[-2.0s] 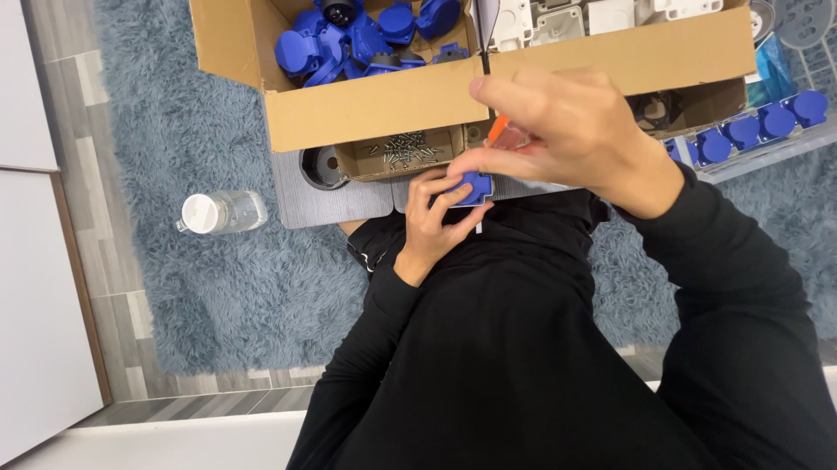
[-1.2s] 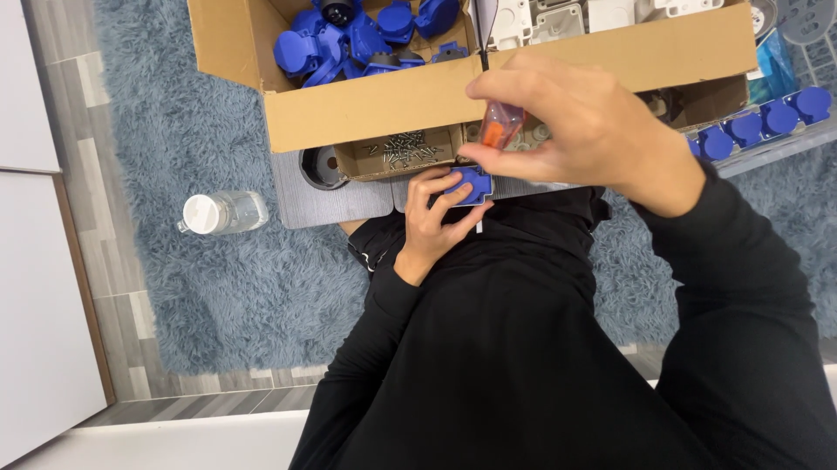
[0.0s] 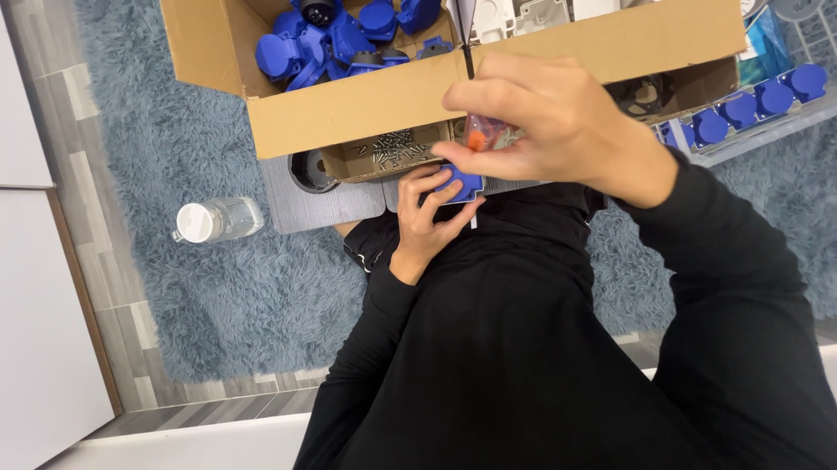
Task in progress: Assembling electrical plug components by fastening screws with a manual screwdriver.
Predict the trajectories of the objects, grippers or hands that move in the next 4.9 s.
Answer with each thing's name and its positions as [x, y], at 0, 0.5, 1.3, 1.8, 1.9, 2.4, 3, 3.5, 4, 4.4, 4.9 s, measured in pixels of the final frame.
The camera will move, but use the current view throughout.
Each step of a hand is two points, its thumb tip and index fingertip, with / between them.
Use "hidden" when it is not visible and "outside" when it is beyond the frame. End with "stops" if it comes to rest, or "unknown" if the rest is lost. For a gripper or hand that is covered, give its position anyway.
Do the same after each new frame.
orange-handled screwdriver: [480, 136] [480, 133] [477, 132] [478, 139] [479, 141] [465, 133] [546, 151] [447, 244] [399, 249] [283, 186] [343, 152]
left hand: [477, 196]/[457, 183] [475, 196]/[456, 182] [476, 196]/[457, 182] [475, 196]/[457, 183] [475, 197]/[457, 183] [473, 195]/[453, 186] [476, 200]/[456, 183] [463, 250]/[426, 213] [414, 252]/[386, 233] [318, 172]/[220, 205] [363, 146]/[312, 150]
right hand: [443, 135]/[453, 101] [505, 148]/[429, 96] [425, 127]/[450, 85] [499, 153]/[444, 117] [496, 154]/[448, 117] [448, 149]/[460, 103] [508, 166]/[573, 82] [439, 248]/[427, 228] [435, 252]/[433, 211] [454, 227]/[461, 183] [454, 226]/[455, 191]

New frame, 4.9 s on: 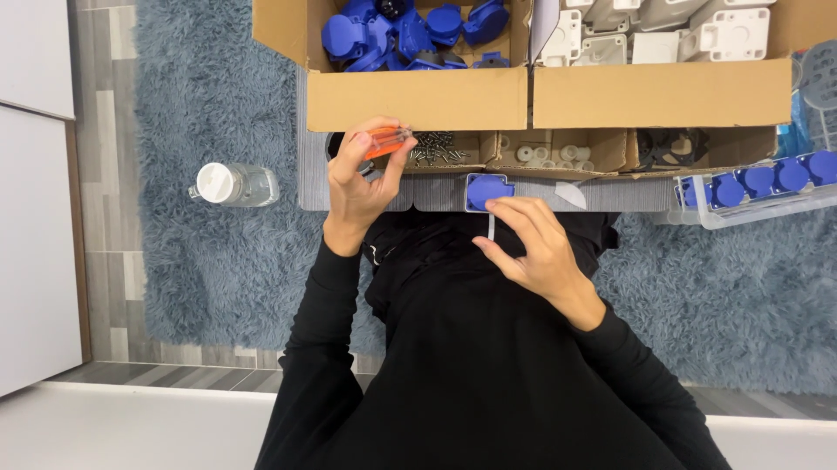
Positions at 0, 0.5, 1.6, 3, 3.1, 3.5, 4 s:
orange-handled screwdriver: [391, 141] [370, 170] [349, 195] [317, 191] [318, 191] [326, 193] [332, 192]
small metal screw: hidden hidden [464, 150] [466, 161] [469, 162] [472, 170] [481, 173]
left hand: [408, 139]/[367, 132] [393, 166]/[329, 185] [368, 190]/[257, 219] [319, 187]/[194, 204] [321, 187]/[197, 203] [330, 188]/[208, 199] [336, 188]/[214, 197]
right hand: [476, 234]/[486, 200] [483, 226]/[494, 195] [463, 152]/[460, 140] [466, 166]/[462, 152] [471, 167]/[469, 157] [477, 170]/[476, 168] [482, 177]/[486, 172]

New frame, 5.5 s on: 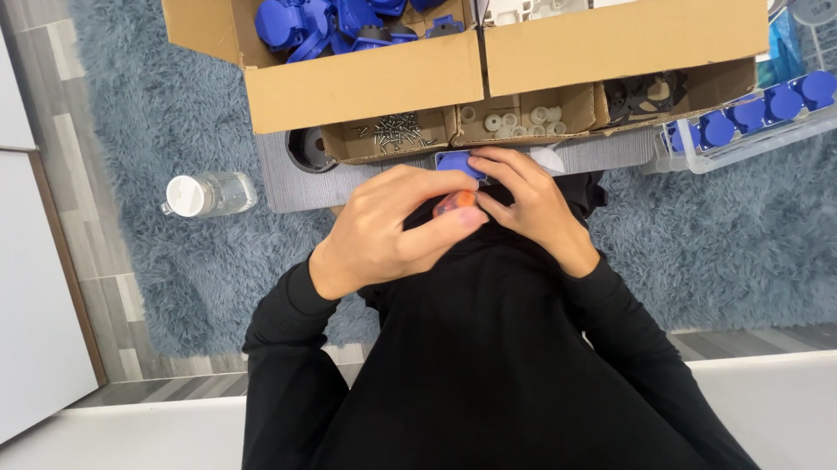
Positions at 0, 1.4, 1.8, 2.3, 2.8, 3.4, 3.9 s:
orange-handled screwdriver: [458, 204] [476, 228] [482, 227] [483, 228] [482, 223] stops
left hand: [472, 212]/[483, 210] [504, 264]/[509, 208] [487, 237]/[512, 208] [488, 233]/[513, 208] [472, 216]/[510, 205] [487, 230]/[509, 195] [488, 228]/[508, 198]
right hand: [471, 188]/[470, 162] [475, 206]/[469, 169] [477, 200]/[469, 164] [474, 201]/[473, 166] [479, 191]/[472, 166] [477, 200]/[472, 169] [481, 195]/[475, 175]

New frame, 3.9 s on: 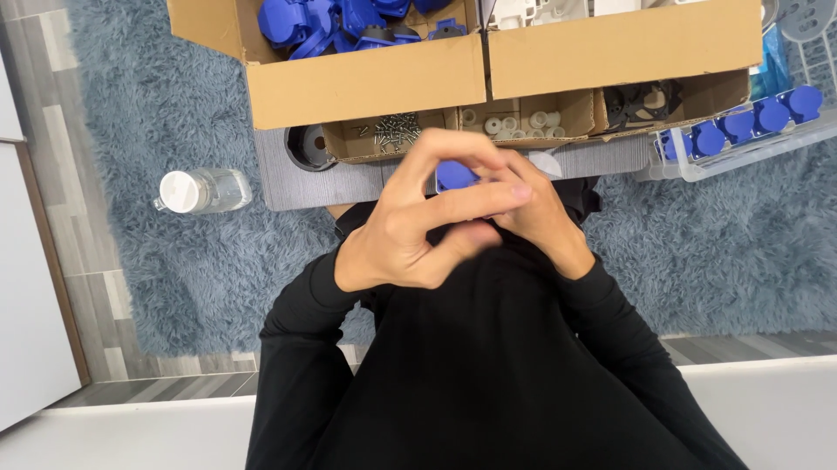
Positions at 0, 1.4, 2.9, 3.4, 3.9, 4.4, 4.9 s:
orange-handled screwdriver: [492, 217] [494, 211] [493, 206] [485, 209] [473, 207] [459, 202] [338, 147]
left hand: [496, 226]/[519, 196] [480, 207]/[520, 191] [472, 205]/[512, 187] [481, 202]/[510, 185] [473, 199]/[507, 199] [472, 206]/[474, 179] [368, 165]/[293, 148]
right hand: [482, 195]/[477, 175] [486, 201]/[477, 159] [480, 199]/[478, 157] [476, 203]/[477, 159] [473, 188]/[476, 161] [470, 188]/[472, 167] [467, 191]/[468, 164]

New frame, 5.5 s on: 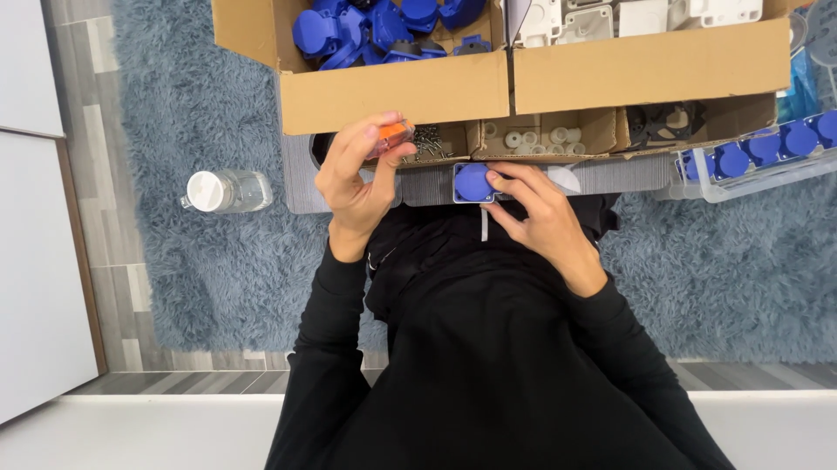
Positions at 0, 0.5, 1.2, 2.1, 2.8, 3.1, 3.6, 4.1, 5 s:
orange-handled screwdriver: [395, 134] [370, 156] [339, 206] [351, 212] [403, 198] [418, 197] [433, 208] [425, 219] [435, 204]
small metal screw: hidden hidden [487, 178] [474, 189] hidden hidden hidden hidden hidden
left hand: [413, 144]/[380, 127] [392, 169]/[323, 162] [323, 227]/[210, 207] [359, 236]/[249, 204] [427, 218]/[387, 181] [432, 216]/[412, 184] [439, 233]/[442, 198] [446, 257]/[457, 194] [419, 227]/[451, 195]
right hand: [484, 200]/[486, 178] [486, 199]/[488, 171] [478, 185]/[481, 156] [479, 183]/[474, 178] [492, 185]/[474, 179] [490, 187]/[474, 181] [491, 187]/[474, 183] [491, 187]/[474, 183] [473, 195]/[469, 182]

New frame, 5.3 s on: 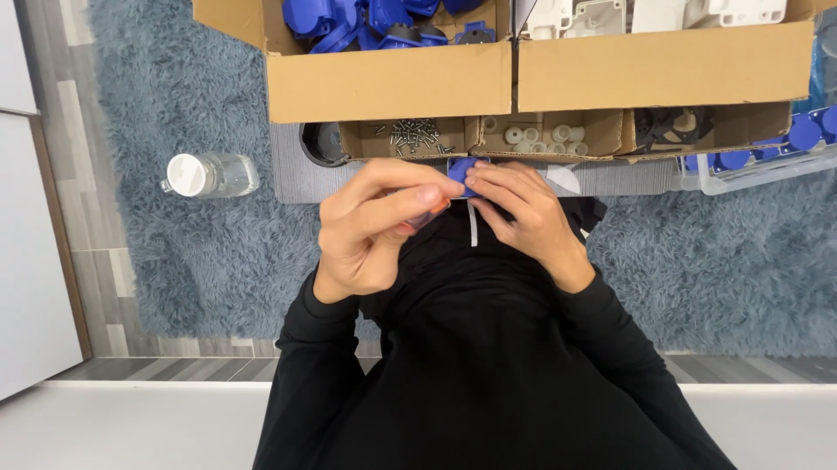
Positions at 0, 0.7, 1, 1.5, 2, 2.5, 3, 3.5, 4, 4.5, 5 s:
orange-handled screwdriver: [430, 210] [420, 225] [423, 218] [422, 222] [430, 219] [432, 211] [435, 216] [435, 219] [440, 218] [438, 206] [428, 214]
left hand: [416, 226]/[444, 198] [426, 231]/[448, 195] [434, 229]/[447, 195] [456, 256]/[449, 190] [457, 240]/[464, 188] [461, 224]/[457, 189] [461, 226]/[459, 197] [463, 233]/[459, 199] [468, 230]/[461, 194] [443, 206]/[458, 179] [432, 207]/[455, 192]

